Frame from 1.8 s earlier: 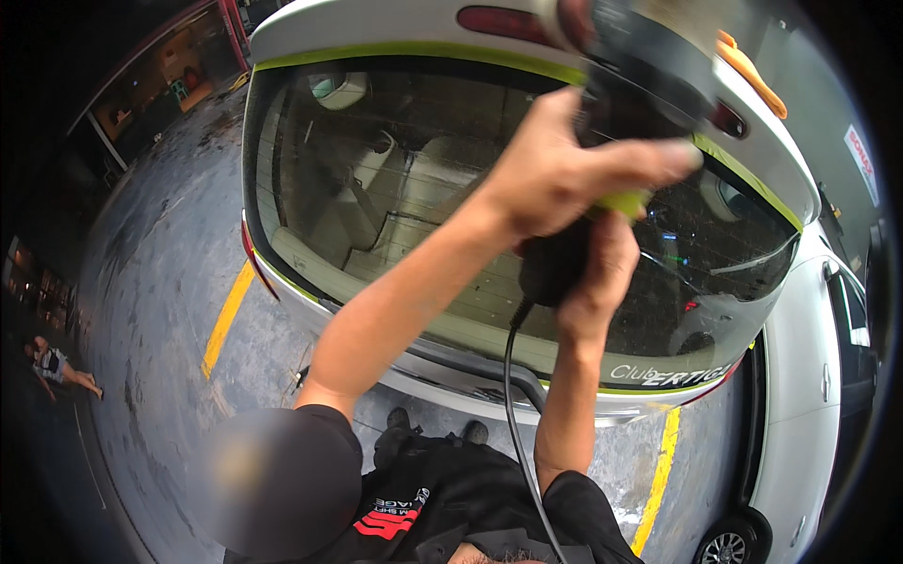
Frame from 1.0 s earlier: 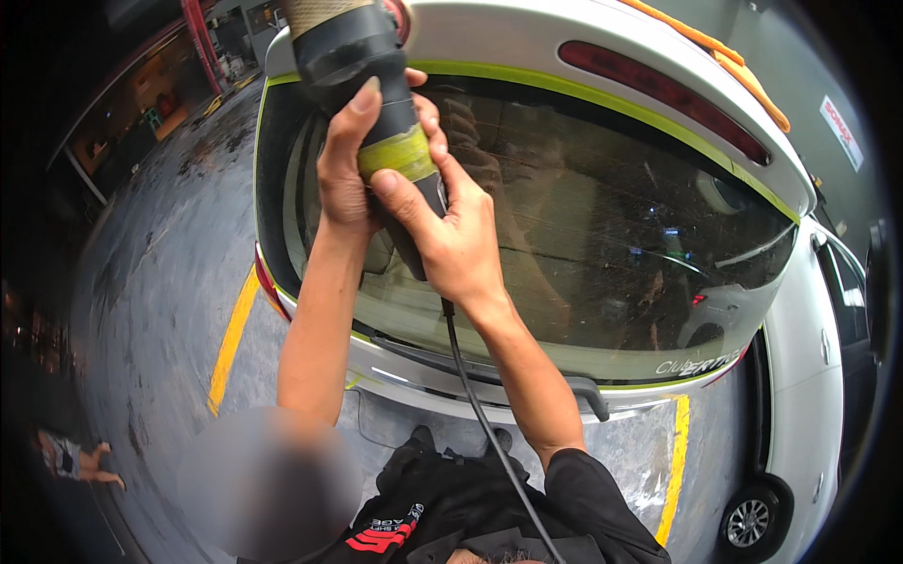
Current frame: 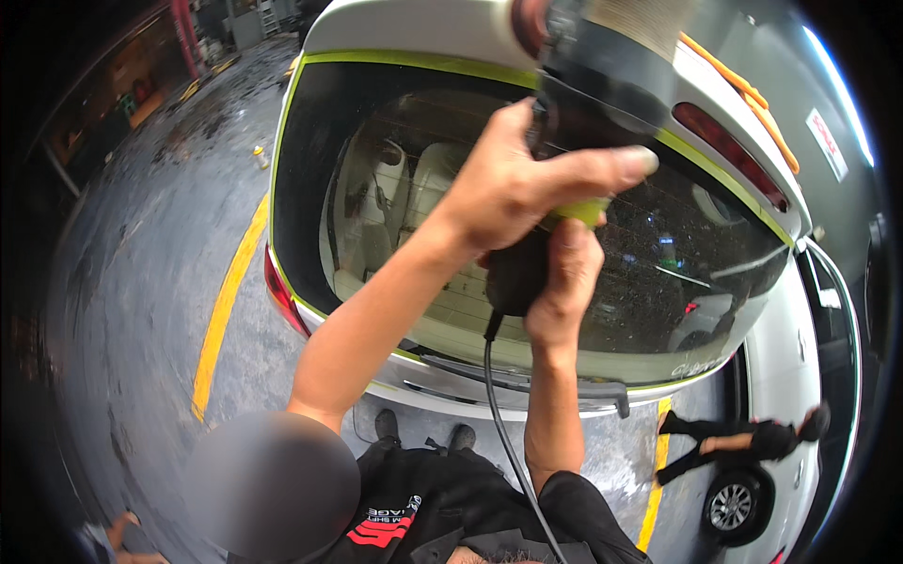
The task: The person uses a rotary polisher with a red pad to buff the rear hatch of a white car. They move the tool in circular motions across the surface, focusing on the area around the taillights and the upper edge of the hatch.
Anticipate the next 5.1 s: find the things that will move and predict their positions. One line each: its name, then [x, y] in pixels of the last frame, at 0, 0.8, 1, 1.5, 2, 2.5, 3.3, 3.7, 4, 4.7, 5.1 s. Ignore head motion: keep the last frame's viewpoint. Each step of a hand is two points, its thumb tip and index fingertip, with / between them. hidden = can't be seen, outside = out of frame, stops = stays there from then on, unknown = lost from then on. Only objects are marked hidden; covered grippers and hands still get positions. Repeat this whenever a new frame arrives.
black rotary polisher with red pad: [586, 141] [628, 148] [687, 183] [425, 101] [389, 103] [543, 134] [576, 148] [364, 93] [375, 79] [626, 101] [308, 19]
left hand: [633, 169]/[622, 161] [674, 178]/[667, 164] [740, 229]/[719, 192] [419, 71]/[472, 86] [374, 68]/[433, 71] [582, 154]/[587, 143] [625, 169]/[621, 154] [348, 52]/[421, 55] [361, 28]/[427, 45] [667, 5]/[660, 72] outside
right hand: [562, 223]/[525, 202] [607, 251]/[576, 204] [671, 285]/[638, 219] [411, 178]/[419, 154] [403, 178]/[427, 151] [519, 228]/[496, 195] [568, 236]/[518, 197] [354, 161]/[389, 138] [381, 155]/[405, 143] [664, 146]/[544, 148] [292, 82]/[305, 106]

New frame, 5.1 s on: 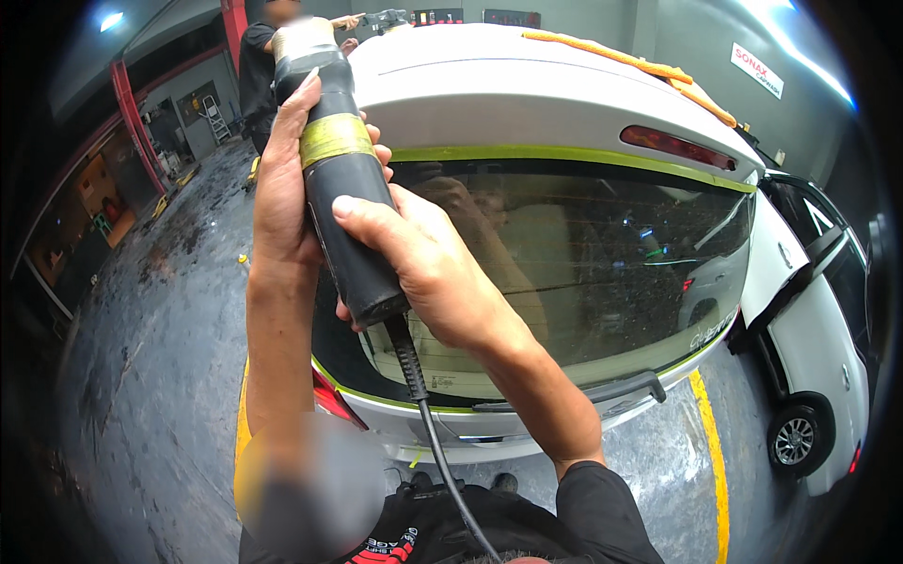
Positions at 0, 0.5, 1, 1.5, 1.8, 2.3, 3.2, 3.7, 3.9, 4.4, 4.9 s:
black rotary polisher with red pad: [334, 138] [676, 128] [373, 88] [378, 99] [375, 94] [342, 90] [390, 82] [285, 119] [288, 112] [584, 75] [621, 79]
left hand: [309, 78]/[357, 105] [694, 76]/[684, 120] [360, 33]/[407, 74] [366, 37]/[420, 76] [366, 36]/[416, 76] [347, 33]/[407, 74] [395, 15]/[444, 44] [279, 61]/[350, 81] [281, 55]/[353, 87] [607, 25]/[600, 85] [632, 31]/[629, 82]
right hand: [353, 199]/[347, 215] [735, 188]/[657, 173] [391, 123]/[351, 173] [351, 159]/[343, 163] [356, 148]/[340, 161] [296, 148]/[314, 150] [296, 157]/[348, 128] [210, 202]/[271, 169] [219, 192]/[272, 160] [566, 100]/[517, 98] [601, 111]/[558, 98]

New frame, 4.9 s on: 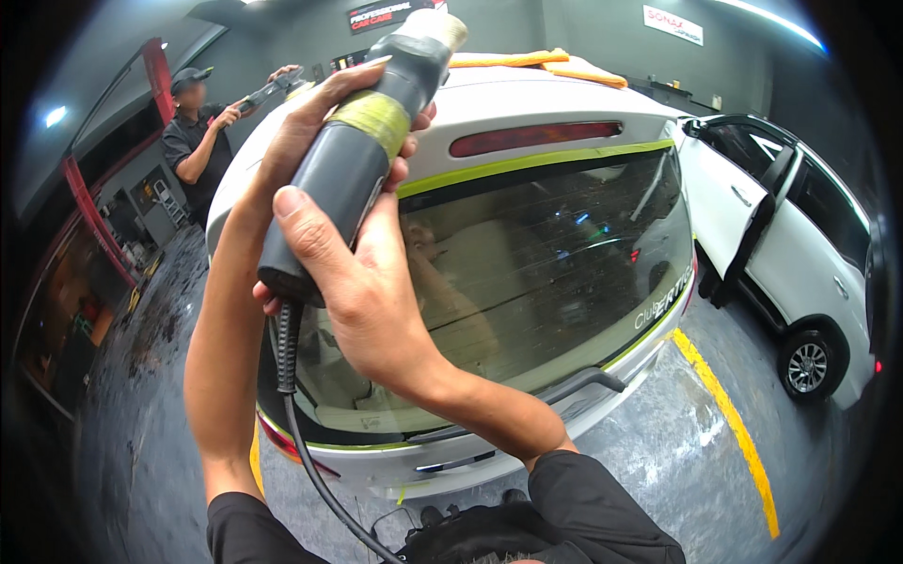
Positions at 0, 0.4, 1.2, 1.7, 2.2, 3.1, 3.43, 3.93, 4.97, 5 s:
black rotary polisher with red pad: [371, 120] [208, 221] [257, 224] [197, 269] [180, 277] [169, 291] [170, 293] [170, 290] [173, 290] [177, 282]
left hand: [377, 62]/[417, 105] [196, 168]/[255, 174] [240, 172]/[308, 193] [177, 238]/[218, 202] [168, 250]/[193, 222] [160, 262]/[177, 256] [161, 261]/[178, 256] [162, 258]/[182, 253] [150, 278]/[168, 231] [156, 283]/[183, 234]
right hand: [295, 190]/[319, 169] [166, 308]/[199, 267] [254, 289]/[256, 296] [191, 336]/[216, 314] [172, 336]/[199, 317] [158, 335]/[188, 316] [156, 337]/[184, 309] [158, 337]/[183, 307] [199, 360]/[238, 324] [203, 368]/[244, 333]

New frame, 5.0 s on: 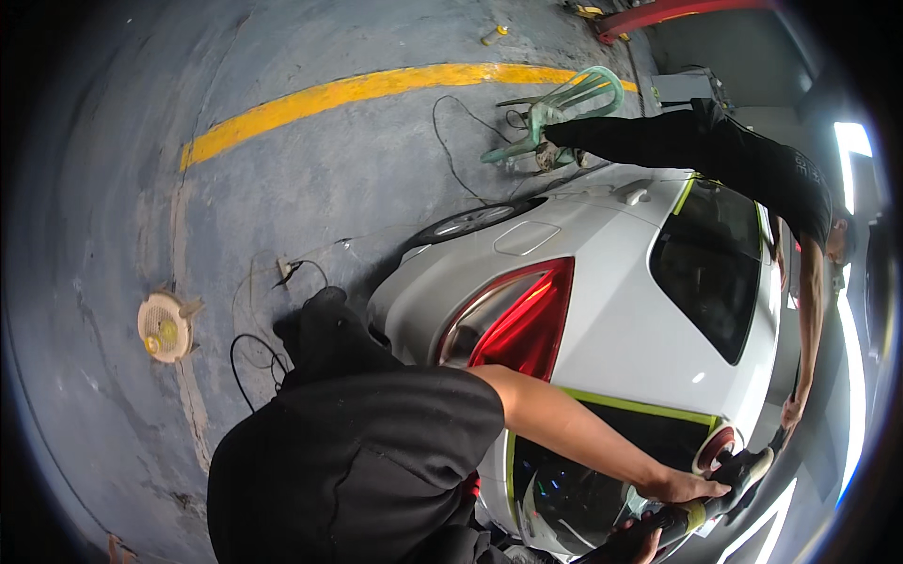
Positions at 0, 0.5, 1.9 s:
black rotary polisher with red pad: [710, 505] [692, 528] [731, 500]
left hand: [722, 500]/[719, 516] [694, 548]/[690, 538] [749, 509]/[736, 510]
right hand: [658, 521]/[659, 508] [638, 550]/[639, 538] [695, 542]/[690, 544]

